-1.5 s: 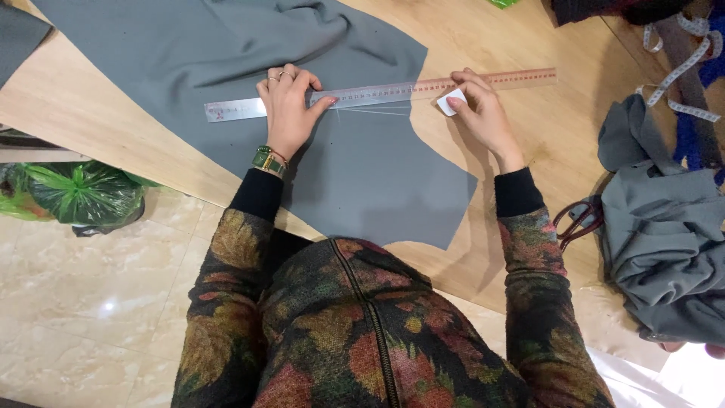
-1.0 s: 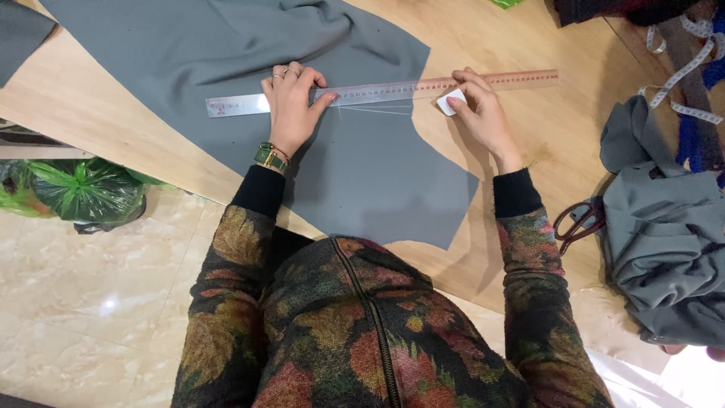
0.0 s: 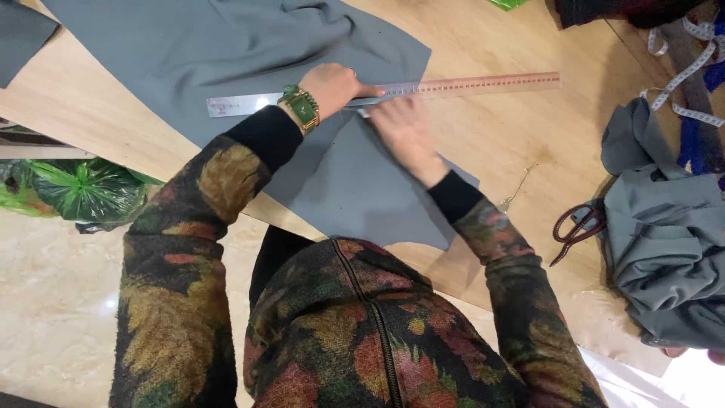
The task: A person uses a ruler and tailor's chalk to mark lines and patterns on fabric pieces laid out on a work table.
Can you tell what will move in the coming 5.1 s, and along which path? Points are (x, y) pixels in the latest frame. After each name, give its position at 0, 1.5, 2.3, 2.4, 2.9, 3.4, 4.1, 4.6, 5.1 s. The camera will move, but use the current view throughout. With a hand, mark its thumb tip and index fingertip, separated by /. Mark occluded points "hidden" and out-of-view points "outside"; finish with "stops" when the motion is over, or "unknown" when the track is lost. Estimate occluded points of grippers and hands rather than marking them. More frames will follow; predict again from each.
long metal ruler: (387, 92) (394, 99) (494, 81) (494, 81) (494, 81) (494, 81) (494, 81) (506, 84) (493, 78)
white tailor's chalk: (364, 112) (452, 109) (504, 117) stops
large gray fabric panel: (255, 79) (255, 79) (255, 79) (251, 62) (257, 67) (236, 74) (222, 45) (219, 52) (219, 55)
left hand: (340, 88)/(383, 91) (360, 101)/(353, 85) (195, 146)/(194, 112) (162, 119)/(167, 92) (87, 66)/(107, 40) outside (306, 137)/(321, 112) (323, 175)/(318, 160) (329, 184)/(326, 161)
right hand: (371, 110)/(370, 110) (453, 104)/(460, 108) (463, 161)/(490, 144) (445, 185)/(480, 172) (445, 234)/(456, 232) (569, 214)/(581, 198) (504, 158)/(506, 152) (510, 113)/(528, 112) (511, 112)/(518, 123)

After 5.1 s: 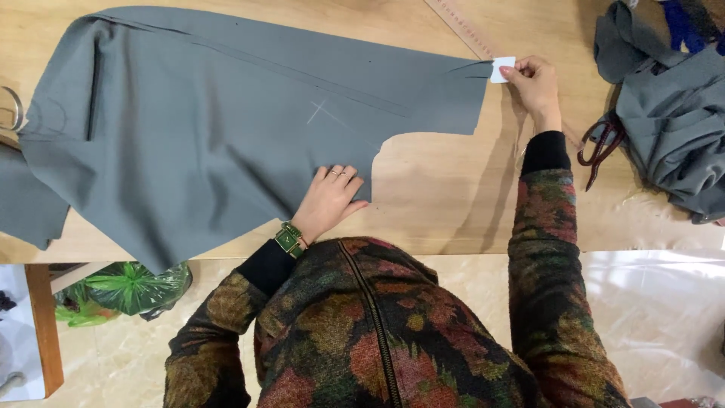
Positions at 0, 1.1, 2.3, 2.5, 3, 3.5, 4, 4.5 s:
long metal ruler: (486, 51) (380, 172) (377, 170) (376, 168) (357, 153) (368, 164) stops
white tailor's chalk: (503, 69) (431, 212) (431, 202) (425, 193) (352, 126) (348, 101) (381, 135) (314, 95)
left hand: (368, 202)/(356, 183) (337, 138)/(311, 106) (342, 138)/(308, 109) (343, 138)/(308, 109) (351, 139)/(309, 110) (352, 139)/(308, 112) (346, 142)/(308, 109) (343, 147)/(310, 111)
right hand: (504, 65)/(515, 74) (433, 212)/(432, 218) (432, 204)/(435, 210) (423, 194)/(426, 196) (352, 126)/(352, 114) (351, 99)/(348, 86) (380, 135)/(380, 123) (315, 99)/(311, 87)

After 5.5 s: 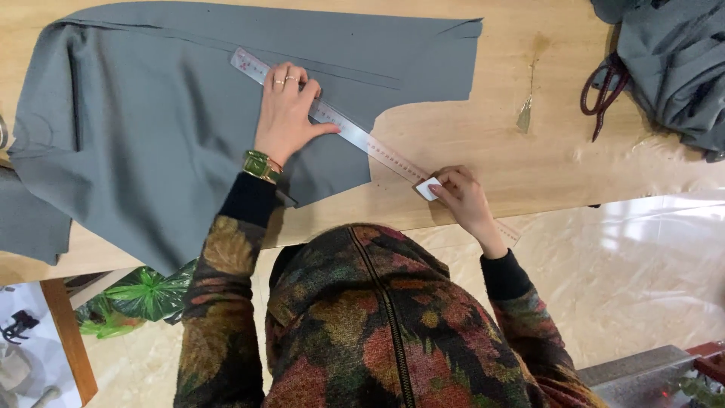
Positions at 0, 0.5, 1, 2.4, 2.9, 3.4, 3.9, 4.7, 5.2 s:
long metal ruler: (372, 146) (366, 115) (353, 97) (350, 96) (345, 96) (353, 101) (360, 102) (366, 105) (420, 38)
white tailor's chalk: (428, 188) (425, 147) (419, 120) (414, 124) (363, 123) (392, 135) (419, 146) (441, 143) (489, 68)
large gray fabric panel: (211, 125) (211, 125) (211, 125) (211, 125) (211, 125) (211, 125) (211, 125) (211, 125) (252, 137)
left hand: (341, 132)/(311, 99) (330, 92)/(299, 82) (312, 74)/(294, 68) (312, 74)/(296, 66) (304, 77)/(337, 86) (336, 96)/(356, 106) (322, 77)/(360, 103) (356, 175)/(356, 160) (357, 184)/(351, 180)
right hand: (433, 187)/(436, 187) (429, 146)/(431, 148) (423, 117)/(426, 121) (418, 122)/(423, 130) (370, 132)/(370, 125) (300, 103)/(293, 102) (416, 159)/(412, 142) (441, 142)/(452, 139) (490, 64)/(489, 62)

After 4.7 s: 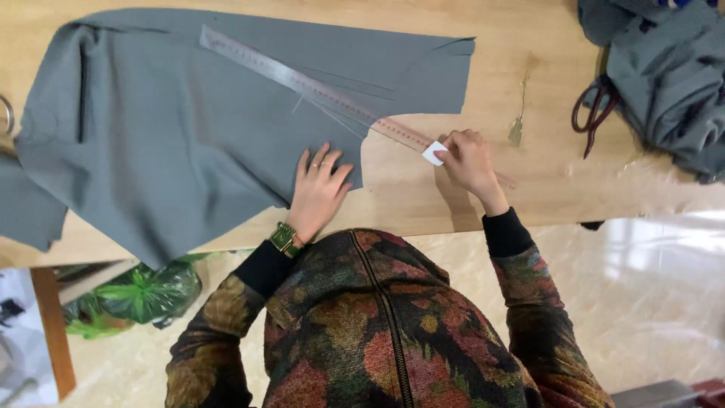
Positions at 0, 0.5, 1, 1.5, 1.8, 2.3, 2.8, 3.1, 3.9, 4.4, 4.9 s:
long metal ruler: (360, 112) (411, 48) (487, 22) (508, 31) stops
white tailor's chalk: (434, 153) (479, 83) (502, 41) (507, 28) stops
large gray fabric panel: (215, 125) (250, 136) (263, 179) (241, 165) (225, 170) (252, 155) (260, 150) (260, 145) (248, 109) (261, 117) (258, 129)
left hand: (350, 180)/(349, 165) (350, 189)/(345, 185) (350, 201)/(336, 198) (350, 197)/(336, 195) (309, 200)/(291, 192) (277, 205)/(248, 201) (290, 208)/(256, 200) (289, 209)/(257, 194) (385, 178)/(372, 160) (394, 161)/(380, 156) (175, 159)/(140, 147)
right hand: (434, 153)/(445, 150) (483, 81)/(483, 79) (505, 27)/(515, 10) (315, 113)/(303, 93) (297, 127)/(285, 104) (353, 77)/(354, 43) (349, 32)/(353, 1) (329, 43)/(330, 15) (263, 98)/(261, 78) (361, 73)/(372, 42) (416, 92)/(432, 69)

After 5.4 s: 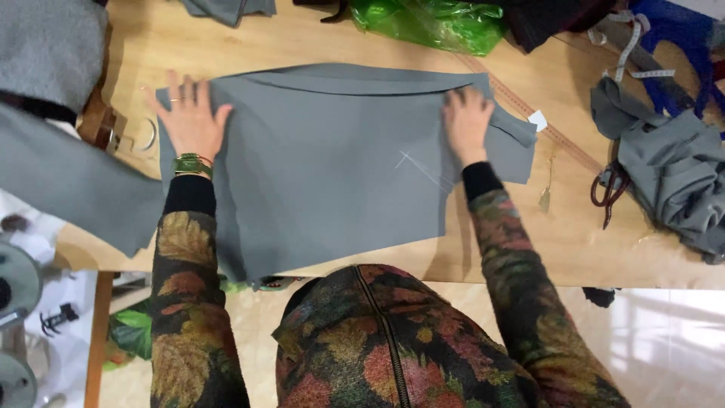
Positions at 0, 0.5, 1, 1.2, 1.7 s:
large gray fabric panel: (334, 164) (334, 160) (321, 109) (334, 37) (364, 127)
left hand: (235, 101)/(203, 76) (228, 97)/(223, 69) (171, 28)/(156, 5) (96, 27)/outside (233, 232)/(237, 203)
right hand: (447, 107)/(450, 91) (455, 94)/(442, 60) (498, 64)/(489, 40) (579, 71)/(570, 35) (534, 191)/(537, 178)

